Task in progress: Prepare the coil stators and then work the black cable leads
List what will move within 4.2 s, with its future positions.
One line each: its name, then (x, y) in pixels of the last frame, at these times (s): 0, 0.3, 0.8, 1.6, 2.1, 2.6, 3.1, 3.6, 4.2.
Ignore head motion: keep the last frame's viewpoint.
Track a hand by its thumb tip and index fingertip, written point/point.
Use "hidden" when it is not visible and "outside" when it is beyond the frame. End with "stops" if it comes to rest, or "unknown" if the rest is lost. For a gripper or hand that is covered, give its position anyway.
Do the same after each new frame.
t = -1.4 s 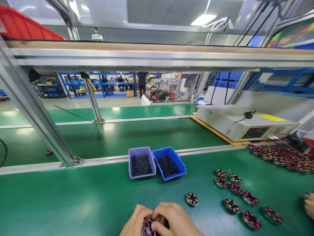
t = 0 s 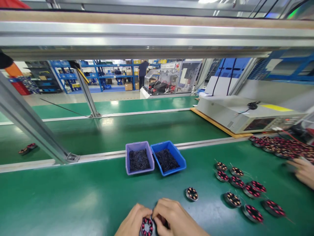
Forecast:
red-wound coil stator: (147, 227) (147, 228) (145, 225) (143, 218) (142, 213) hidden hidden hidden hidden
copper-wound coil stator: (191, 194) (191, 194) (191, 194) (189, 208) (171, 226) (161, 225) outside stops
left hand: (151, 232)/(152, 217) (151, 233)/(152, 217) (138, 234)/(150, 216) (180, 203)/(187, 203) (162, 232)/(178, 209) (158, 228)/(163, 208) outside/(159, 228) outside/(159, 226) outside/(159, 226)
right hand: (160, 217)/(155, 223) (160, 215)/(155, 222) (165, 217)/(150, 204) (161, 159)/(161, 155) (161, 154)/(161, 152) (175, 220)/(170, 220) (173, 218)/(164, 214) (170, 218)/(163, 217) (172, 220)/(164, 220)

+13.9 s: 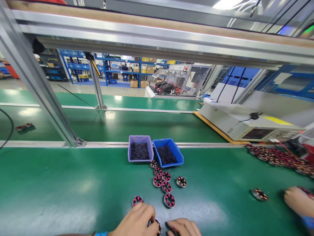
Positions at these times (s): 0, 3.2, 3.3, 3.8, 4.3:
copper-wound coil stator: (155, 227) (128, 182) (114, 152) (113, 129) (105, 131)
left hand: (157, 224)/(151, 226) (125, 175)/(128, 176) (114, 151)/(115, 152) (116, 129)/(115, 125) (168, 207)/(172, 196)

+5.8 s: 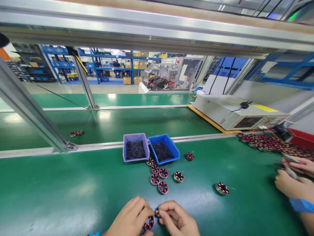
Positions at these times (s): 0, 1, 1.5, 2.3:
red-wound coil stator: (148, 222) (148, 222) (143, 215) (150, 220)
red-wound coil stator: (155, 179) (155, 179) (155, 179) (151, 201)
left hand: (150, 227)/(152, 216) (146, 225)/(149, 217) (145, 219)/(147, 203) (152, 208)/(158, 201)

